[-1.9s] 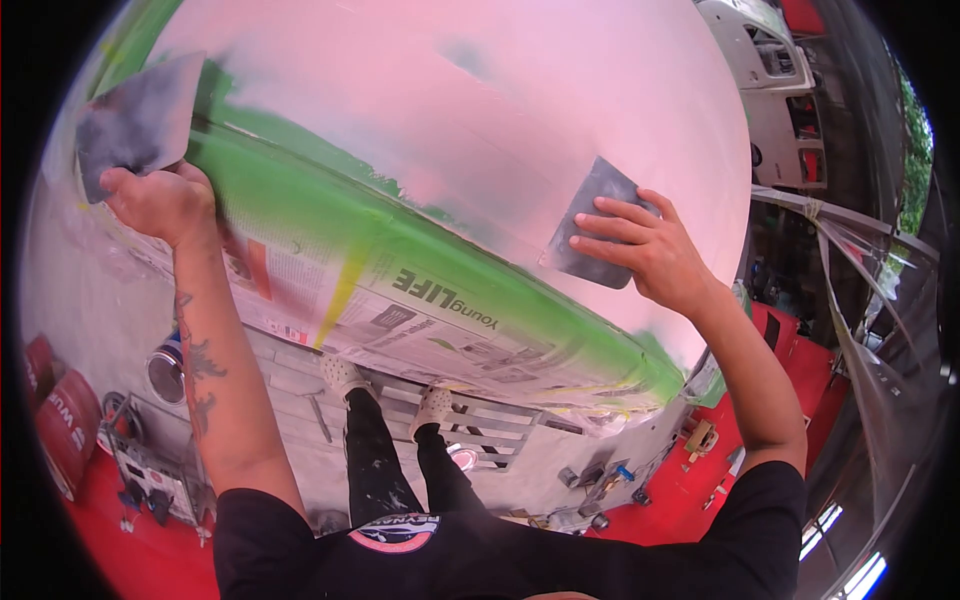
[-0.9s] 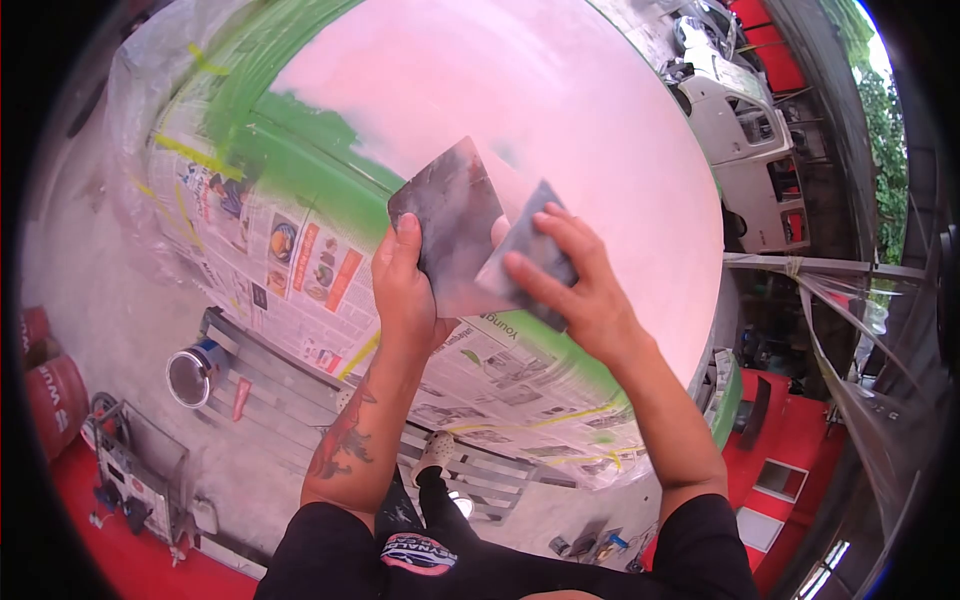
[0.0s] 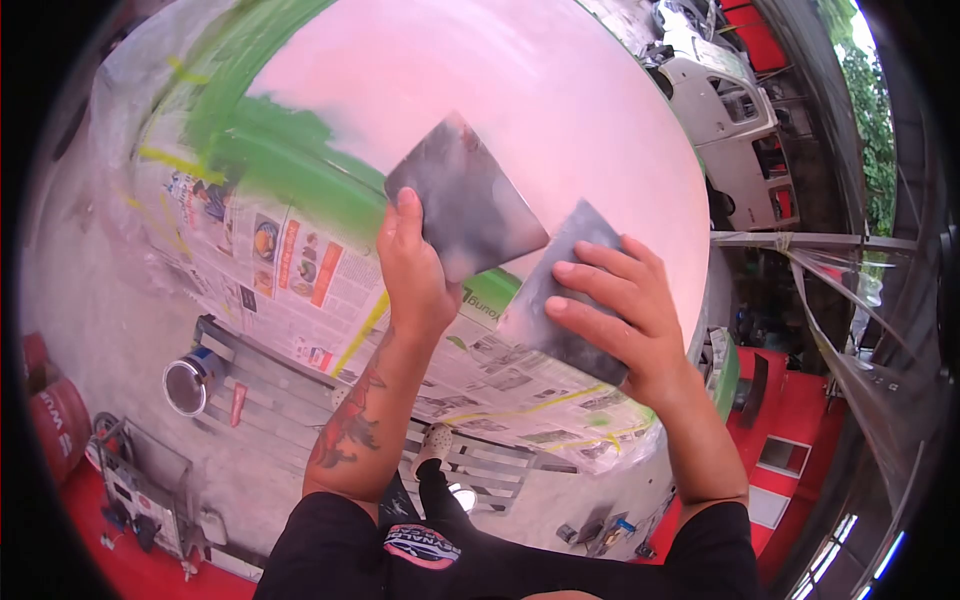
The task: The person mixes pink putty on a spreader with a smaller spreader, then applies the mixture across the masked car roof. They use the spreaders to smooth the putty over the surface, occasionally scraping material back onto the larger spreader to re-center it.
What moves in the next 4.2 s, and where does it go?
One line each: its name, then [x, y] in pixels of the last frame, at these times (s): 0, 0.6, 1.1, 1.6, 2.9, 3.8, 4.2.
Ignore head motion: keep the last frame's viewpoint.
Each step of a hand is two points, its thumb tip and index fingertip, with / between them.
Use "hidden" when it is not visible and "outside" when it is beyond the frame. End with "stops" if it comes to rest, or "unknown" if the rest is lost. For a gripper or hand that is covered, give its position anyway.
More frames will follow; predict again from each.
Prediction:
large metal putty spreader: [466, 195] [492, 184] [297, 133] [304, 131] stops
small metal putty spreader: [578, 294] [598, 250] [475, 94] [423, 77] [522, 151] [574, 155] [395, 51]
left hand: [399, 189]/[431, 176] [439, 176]/[442, 163] [250, 157]/[261, 141] [260, 151]/[267, 137] [258, 139]/[272, 141] [262, 139]/[266, 139] [264, 141]/[273, 133]
right hand: [588, 332]/[546, 311] [615, 278]/[562, 257] [509, 95]/[470, 84] [446, 76]/[414, 82] [550, 169]/[514, 167] [600, 168]/[568, 155] [426, 38]/[400, 40]

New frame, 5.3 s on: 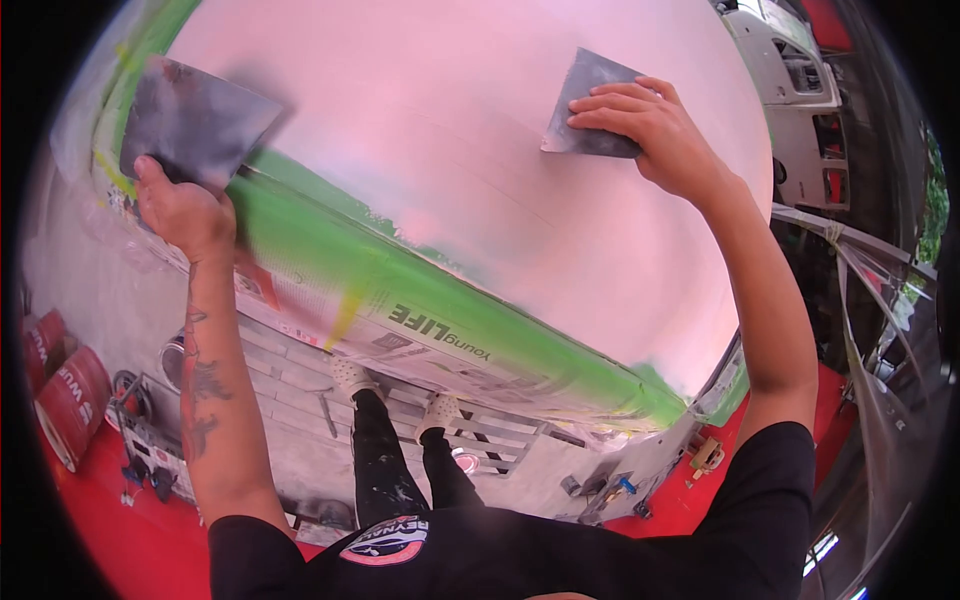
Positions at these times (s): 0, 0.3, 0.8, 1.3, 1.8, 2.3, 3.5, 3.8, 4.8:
large metal putty spreader: [195, 123] [193, 122] [201, 112] [379, 342] [156, 145] [162, 139] [168, 132] [172, 132] [477, 390]
small metal putty spreader: [597, 105] [654, 166] [728, 251] [526, 370] [313, 13] outside [543, 205] [590, 252] [672, 425]
left hand: [137, 163]/[159, 148] [148, 159]/[156, 152] [141, 156]/[169, 132] [285, 327]/[337, 284] [114, 201]/[139, 156] [115, 193]/[141, 154] [125, 178]/[148, 156] [125, 177]/[144, 157] [419, 369]/[455, 331]
right hand: [643, 135]/[586, 123] [687, 204]/[641, 185] [729, 272]/[731, 238] [520, 410]/[472, 400] outside outside [599, 232]/[533, 215] [633, 282]/[577, 262] [673, 462]/[710, 405]

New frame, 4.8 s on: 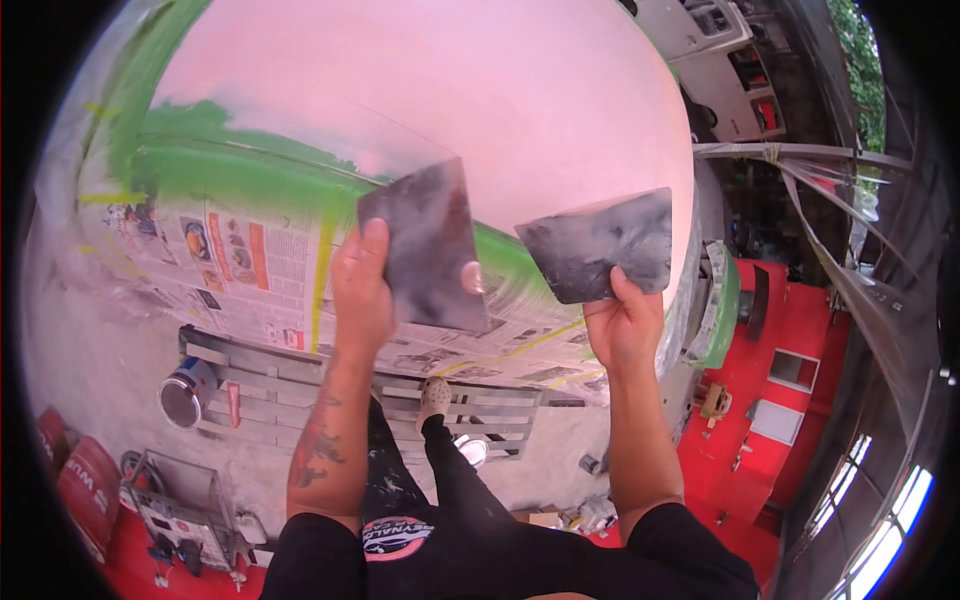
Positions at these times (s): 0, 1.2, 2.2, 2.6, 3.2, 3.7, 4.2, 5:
large metal putty spreader: [425, 244] [379, 230] [173, 130] [174, 129] [180, 131] [182, 127] [177, 131] [322, 165]
small metal putty spreader: [600, 247] [496, 202] [254, 63] [239, 49] [334, 88] [444, 139] [519, 184] [511, 229]
left hand: [376, 224]/[401, 207] [344, 232]/[354, 226] [139, 171]/[152, 153] [142, 164]/[157, 147] [137, 163]/[155, 148] [142, 156]/[157, 153] [145, 159]/[151, 153] [260, 177]/[285, 159]
right hand: [615, 276]/[629, 225] [523, 239]/[464, 201] [282, 35]/[259, 52] [260, 24]/[245, 40] [369, 81]/[329, 96] [479, 151]/[433, 153] [549, 207]/[506, 199] [499, 249]/[470, 192]

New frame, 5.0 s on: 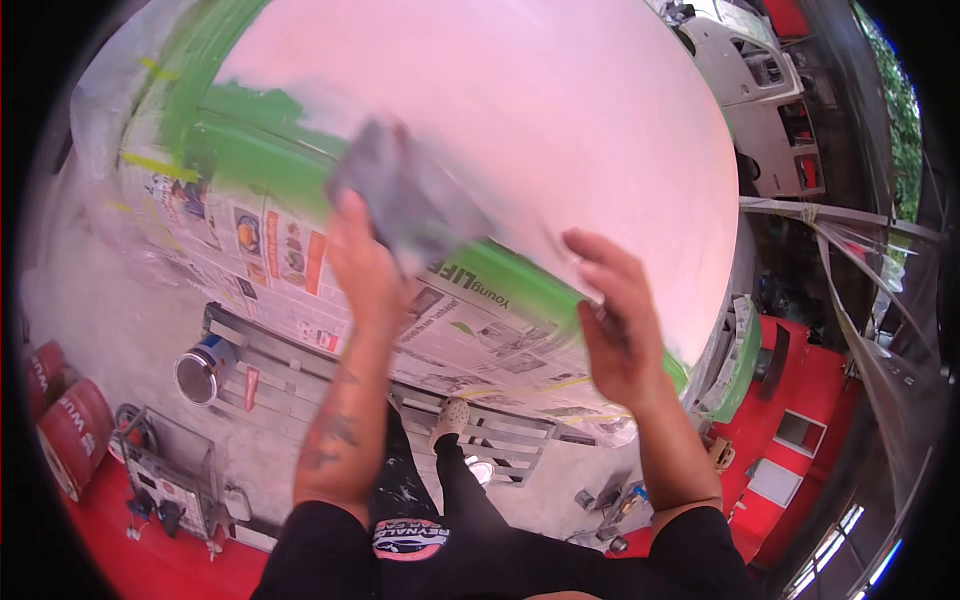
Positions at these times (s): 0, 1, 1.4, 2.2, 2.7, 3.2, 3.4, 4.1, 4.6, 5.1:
large metal putty spreader: [405, 192] [262, 114] [264, 115] [252, 119] [393, 242] [390, 385] [344, 391] [236, 320] [378, 459] [378, 456]
small metal putty spreader: [597, 304] [347, 14] [462, 70] [629, 227] [607, 351] [519, 195] [391, 76] [356, 177] [336, 115] [335, 105]
left hand: [340, 193]/[363, 175] [215, 146]/[226, 130] [211, 140]/[228, 129] [214, 141]/[222, 133] [337, 237]/[359, 218] [334, 390]/[352, 355] [299, 403]/[316, 377] [207, 351]/[220, 323] [357, 462]/[363, 458] [359, 457]/[367, 455]
right hand: [577, 315]/[573, 270] [374, 1]/[351, 9] [502, 77]/[453, 83] [652, 253]/[618, 241] [599, 379]/[598, 341] [532, 222]/[487, 198] [416, 85]/[364, 79] [391, 170]/[344, 178] [372, 91]/[327, 116] [368, 88]/[328, 112]

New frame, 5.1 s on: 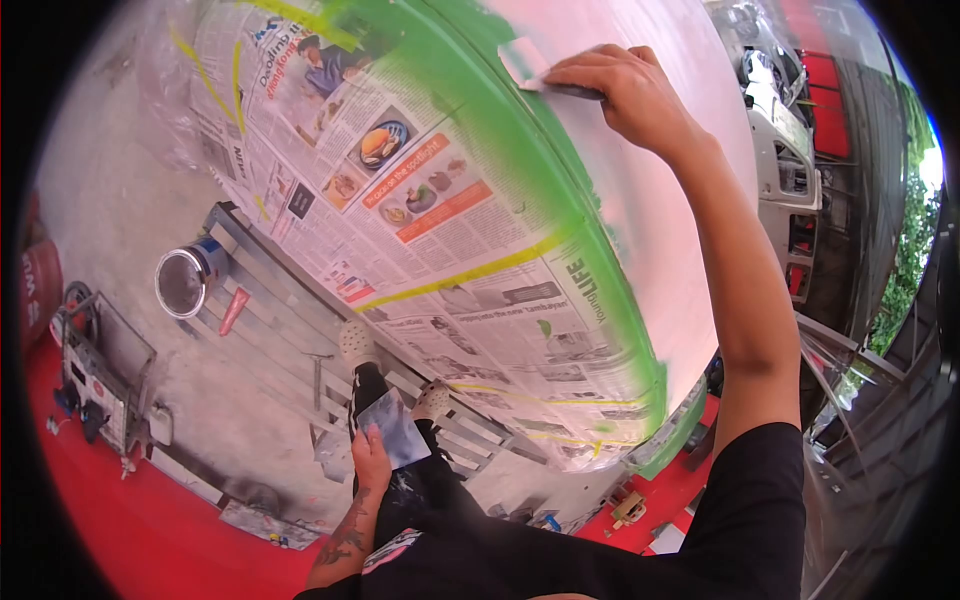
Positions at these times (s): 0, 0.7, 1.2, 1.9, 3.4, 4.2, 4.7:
large metal putty spreader: [391, 430] [400, 431] [407, 437] [421, 439] [538, 362] [659, 364] [598, 330]
small metal putty spreader: [567, 79] [588, 119] [620, 181] [647, 243] [672, 327] [700, 390] [697, 404]
left hand: [372, 427]/[376, 426] [380, 430]/[382, 428] [387, 435]/[391, 434] [403, 440]/[406, 437] [528, 368]/[528, 341] [643, 382]/[662, 352] [587, 359]/[581, 323]
right hand: [609, 89]/[557, 81] [632, 144]/[569, 123] [640, 203]/[603, 189] [658, 265]/[630, 250] [674, 349]/[659, 333] [684, 419]/[692, 400] [674, 423]/[703, 382]

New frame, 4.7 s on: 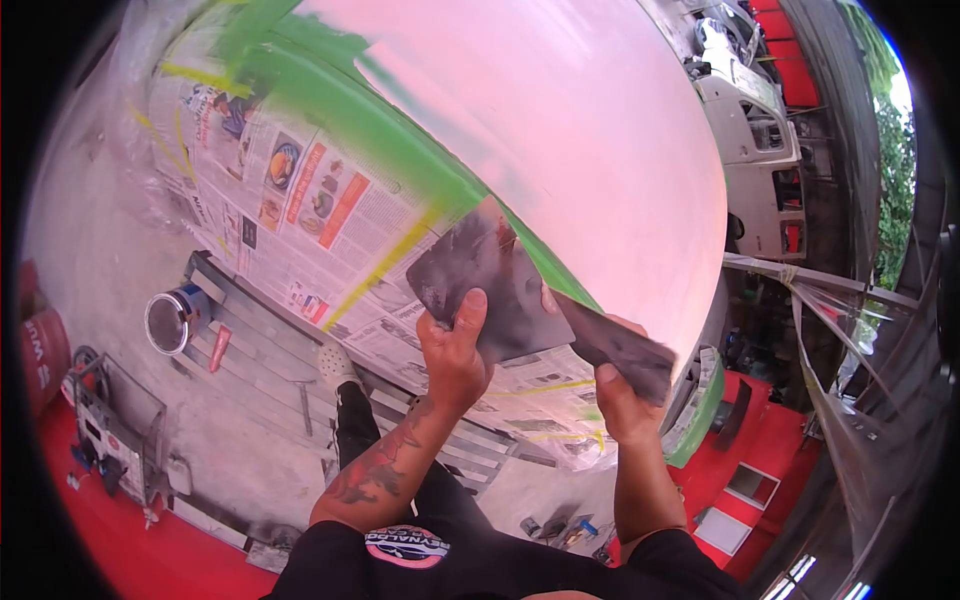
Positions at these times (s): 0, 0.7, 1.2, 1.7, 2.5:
large metal putty spreader: [489, 285] [355, 445] [359, 440] [365, 440] [379, 447]
small metal putty spreader: [615, 345] [415, 20] [395, 39] [480, 95] [590, 216]
left hand: [486, 319]/[464, 279] [348, 444]/[353, 444] [351, 439]/[353, 444] [358, 443]/[358, 445] [374, 451]/[373, 449]
right hand: [595, 373]/[612, 314] [466, 17]/[422, 9] [438, 30]/[400, 34] [525, 102]/[471, 100] [621, 238]/[578, 225]

